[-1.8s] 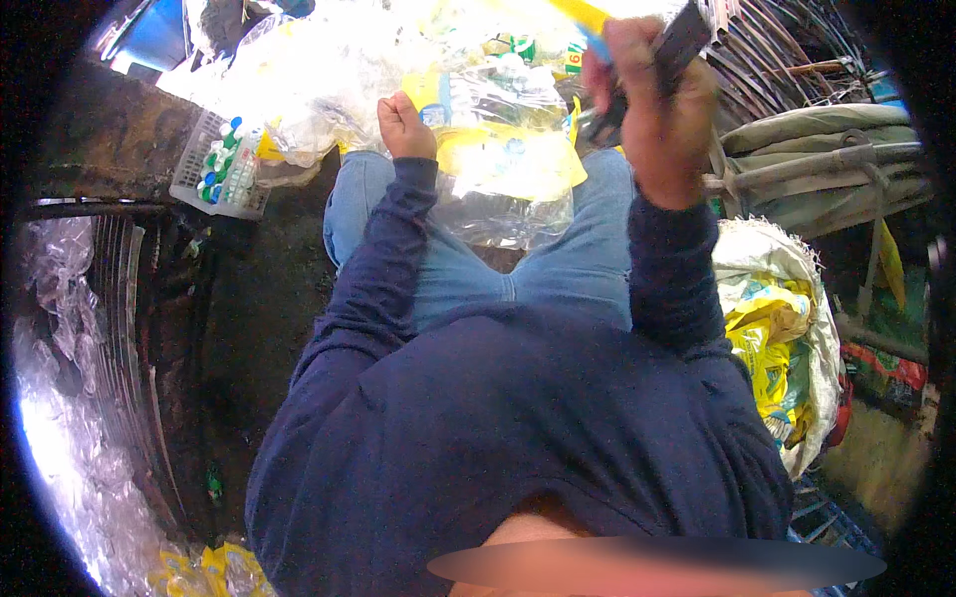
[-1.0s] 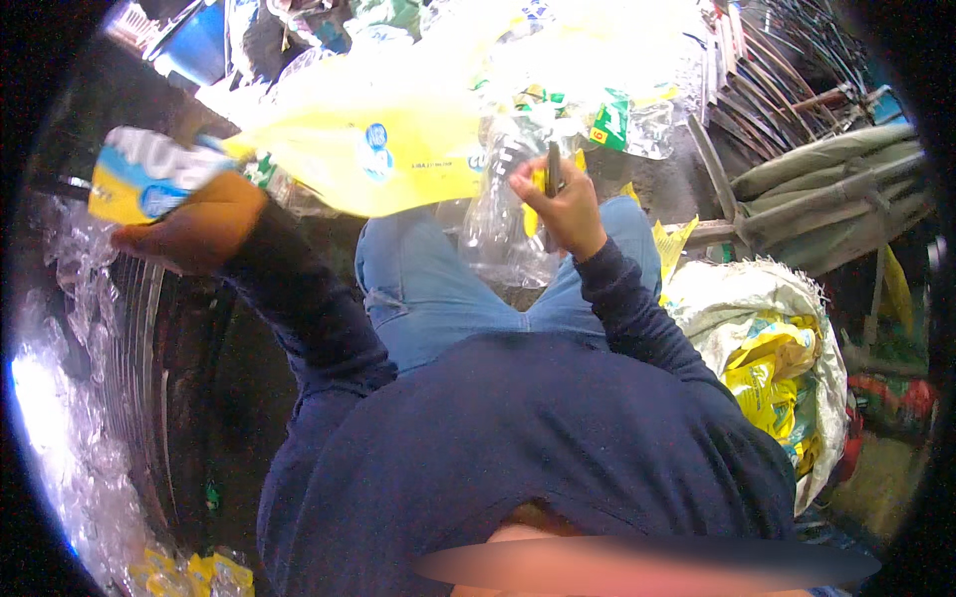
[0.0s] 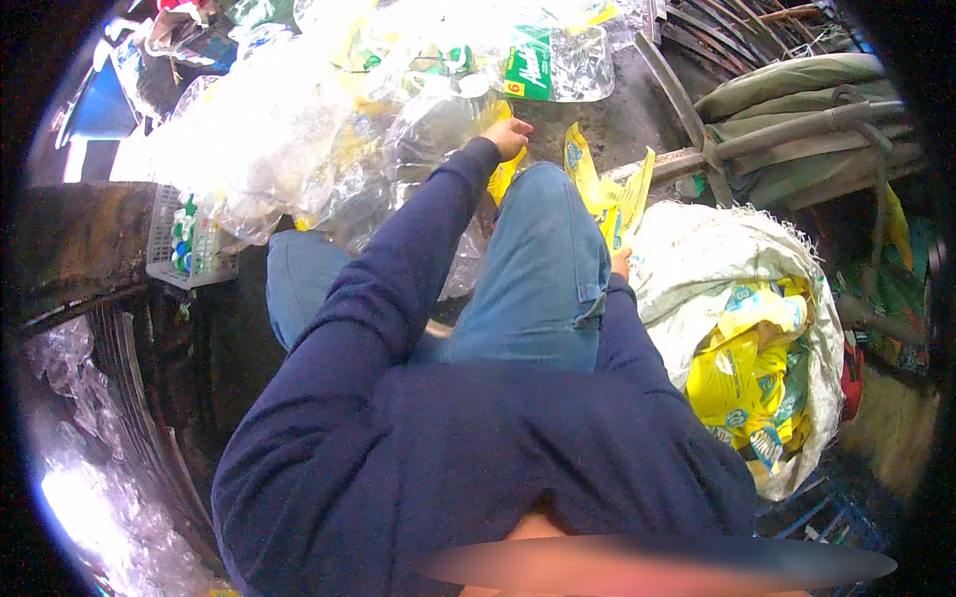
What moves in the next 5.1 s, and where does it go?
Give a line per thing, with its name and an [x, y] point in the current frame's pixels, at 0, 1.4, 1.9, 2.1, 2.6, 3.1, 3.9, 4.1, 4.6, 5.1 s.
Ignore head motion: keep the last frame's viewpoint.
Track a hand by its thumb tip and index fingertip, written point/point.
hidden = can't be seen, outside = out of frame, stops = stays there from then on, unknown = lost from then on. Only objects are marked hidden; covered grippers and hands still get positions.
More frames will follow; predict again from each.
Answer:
bunch of large clear plastic bottles: [388, 112] [375, 47] [378, 76] [384, 73] [382, 92] stops
yellow bottle label: hidden [489, 65] [516, 96] [514, 92] [481, 44] [184, 303] [627, 223] [617, 217] [599, 186] [599, 186]
left hand: [524, 141]/[529, 130] [445, 57]/[438, 62] [487, 99]/[477, 92] [480, 107]/[474, 104] outside/[409, 10] [108, 420]/[99, 401] [381, 168]/[381, 154] [389, 176]/[390, 166] [458, 205]/[458, 184] [369, 142]/[363, 107]
right hand: [608, 254]/[626, 248] [538, 129]/[559, 101] [513, 88]/[522, 87] [522, 103]/[532, 99] [554, 170]/[577, 114] [522, 104]/[534, 76] [647, 266]/[652, 239] [630, 212]/[631, 211] [347, 155]/[332, 153] [549, 81]/[564, 78]

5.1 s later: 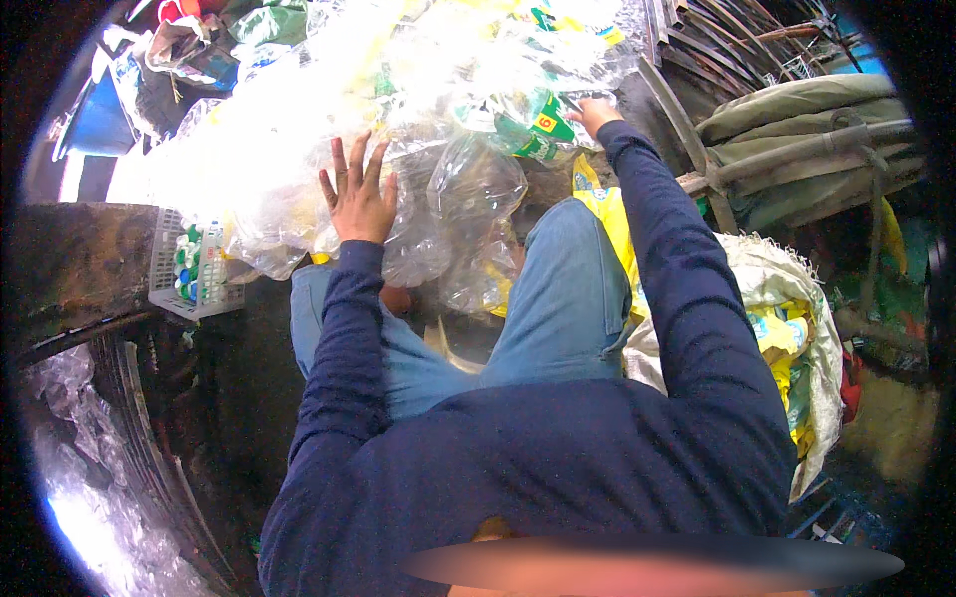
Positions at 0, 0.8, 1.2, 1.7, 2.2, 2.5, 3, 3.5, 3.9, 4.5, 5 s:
black-handled knife: hidden [575, 138] [583, 183] [619, 364] [671, 286] [621, 71] [598, 314] [679, 348] [707, 234] [655, 157] [580, 79]
bunch of large clear plastic bottles: [403, 119] [403, 119] [410, 126] [294, 246] [349, 240] [395, 137] [416, 160] [416, 160] [416, 160] [431, 103] [383, 123]
green bottle label: [551, 119] [551, 122] [555, 113] outside [549, 412] [497, 148] [508, 319] [645, 294] [644, 325] hidden hidden
green bottle label: [515, 137] [515, 137] [515, 137] [515, 137] [515, 137] [515, 137] [515, 137] [515, 137] [515, 137] [524, 129] [510, 71]
left hand: [393, 179]/[388, 142] [377, 183]/[377, 143] [352, 176]/[334, 152] [383, 195]/[291, 168] [388, 144]/[406, 81] [381, 157]/[395, 106] [361, 161]/[347, 111] [364, 147]/[350, 98] [369, 184]/[348, 152] [362, 190]/[338, 163] [262, 211]/[211, 191]
right hand: [565, 114]/[578, 110] [560, 103]/[567, 115] [569, 142]/[572, 144] [684, 299]/[707, 179] [771, 224]/[752, 219] [586, 84]/[611, 61] [585, 361]/[590, 313] [666, 320]/[692, 289] [694, 252]/[703, 233] [551, 149]/[540, 148] [524, 68]/[567, 65]

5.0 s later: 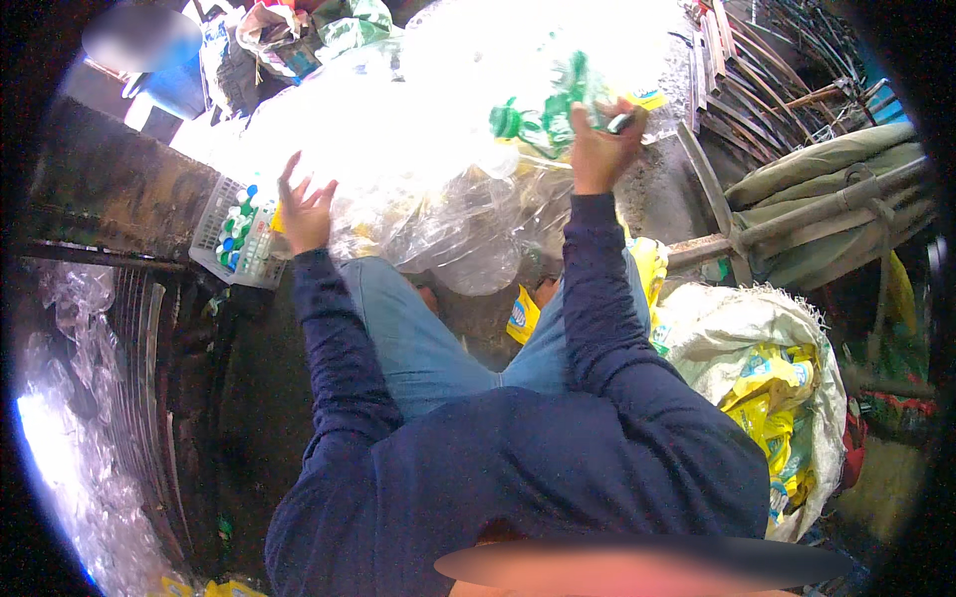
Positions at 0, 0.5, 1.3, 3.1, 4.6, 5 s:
black-handled knife: [618, 122] [442, 203] [530, 185] hidden [579, 163] [606, 91]
bunch of large clear plastic bottles: [463, 127] [426, 178] [412, 177] [461, 182] [454, 158] [439, 143]
green bottle label: [565, 107] [462, 137] [453, 191] hidden hidden hidden
left hand: [335, 184]/[297, 153] [450, 60]/[437, 12] [408, 210]/[406, 157] [488, 325]/[528, 315] [494, 352]/[494, 299] [517, 338]/[489, 263]
right hand: [575, 109]/[609, 110] [419, 189]/[438, 164] [544, 186]/[539, 179] unknown

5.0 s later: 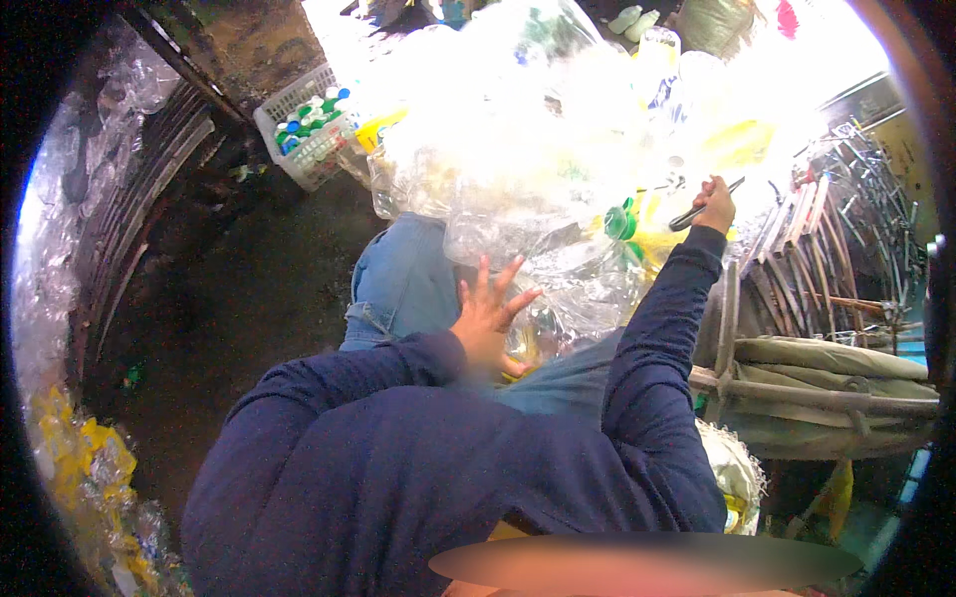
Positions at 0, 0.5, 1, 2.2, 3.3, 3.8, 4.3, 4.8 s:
black-handled knife: [702, 207] [638, 210] [567, 216] [555, 257] [486, 258] [662, 418] [623, 433] [598, 457]
bunch of large clear plastic bottles: [553, 164] [635, 135] [543, 163] [558, 181] [509, 241] [509, 241] [530, 233] [558, 240]
yellow bottle label: hidden hidden [393, 221] [441, 177] [462, 226] [589, 323] [684, 358] [640, 400]
yellow bottle label: hidden hidden [710, 217] [703, 229] [511, 282] [522, 252] [528, 236] [542, 243]
left hand: [517, 366]/[537, 290] [533, 226]/[538, 183] [441, 255]/[445, 223] [417, 140]/[405, 143] [466, 201]/[462, 151] [336, 191]/[336, 181] [527, 219]/[539, 192] [534, 224]/[520, 208]
right hand: [714, 175]/[710, 180] [621, 45]/[628, 52] [566, 222]/[565, 209] [541, 268]/[550, 246] [532, 192]/[504, 180] [703, 395]/[735, 379] [645, 400]/[639, 399] [611, 430]/[607, 431]

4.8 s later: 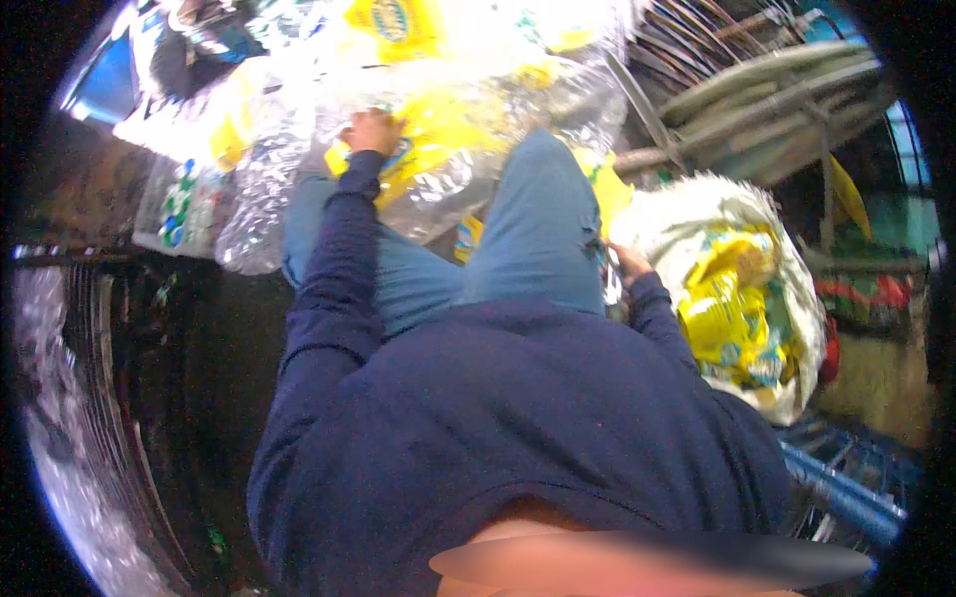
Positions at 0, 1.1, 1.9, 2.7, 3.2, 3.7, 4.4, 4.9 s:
black-handled knife: [611, 272] hidden hidden [479, 62] [461, 72] [407, 56] [398, 117] [676, 169]
bunch of large clear plastic bottles: [418, 97] [403, 115] [410, 120] [411, 105] [403, 92] [396, 85] [389, 83] [410, 96]
yellow bottle label: [426, 134] [422, 150] [403, 159] [383, 151] [420, 91] [373, 102] [304, 101] [652, 70]
left hand: [405, 122]/[386, 121] [379, 163]/[384, 163] [332, 171]/[351, 171] [484, 196]/[451, 130] [432, 130]/[386, 74] [426, 122]/[410, 82] [230, 85]/[223, 52] [365, 65]/[373, 71]
right hand: [603, 239]/[602, 246] [449, 138]/[479, 108] [444, 128]/[466, 101] [461, 61]/[452, 65] [433, 101]/[428, 94] [384, 52]/[379, 71] [364, 135]/[369, 132] [714, 125]/[719, 109]

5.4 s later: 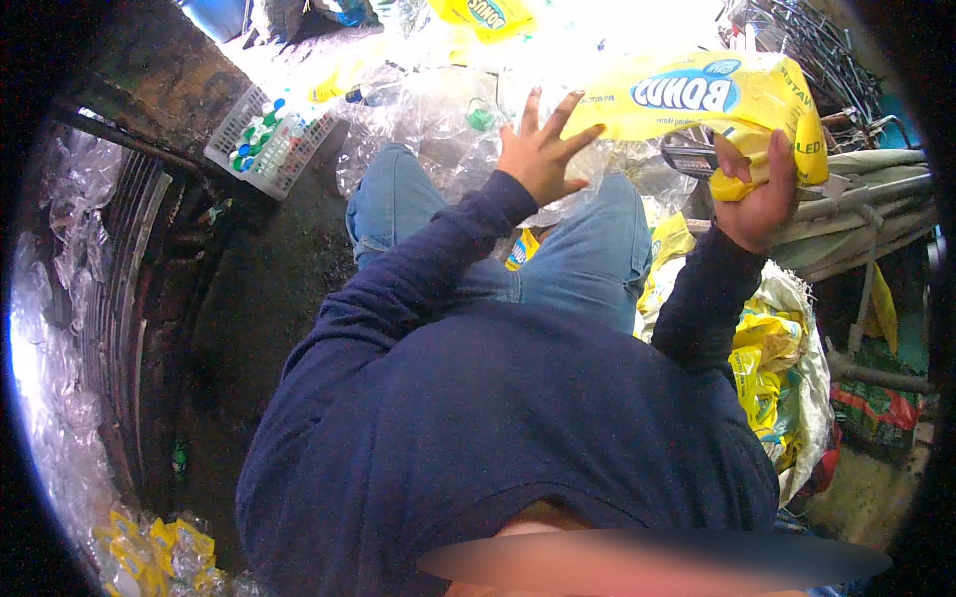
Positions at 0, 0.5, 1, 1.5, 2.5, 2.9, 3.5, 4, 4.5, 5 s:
black-handled knife: [695, 154] hidden hidden hidden hidden hidden [555, 89] [525, 82] [496, 76] [700, 142]
bunch of large clear plastic bottles: [500, 97] [505, 101] [505, 101] [505, 101] [519, 82] [515, 84] [486, 101] [479, 107] [474, 103] [498, 121]
yellow bottle label: [695, 97] [853, 146] [662, 235] [665, 226] [669, 231] [646, 289] [646, 289] [646, 289] [646, 289] hidden
yellow bottle label: [484, 15] hidden hidden hidden [490, 10] [489, 100] [495, 116] [487, 131] [496, 128] [482, 107]
left hand: [582, 183]/[603, 125] [468, 152]/[433, 104] [535, 158]/[541, 130] [584, 303]/[643, 262] outside [456, 114]/[434, 128] [479, 131]/[462, 129] [478, 144]/[458, 147] [473, 140]/[447, 144] [468, 115]/[473, 98]
right hand: [785, 142]/[772, 116] [891, 256]/[907, 281] [641, 280]/[649, 282] [660, 289]/[657, 292] [644, 320]/[651, 311] [682, 302]/[673, 285] [553, 103]/[544, 92] [564, 141]/[584, 130] [489, 90]/[505, 87] [691, 139]/[688, 140]

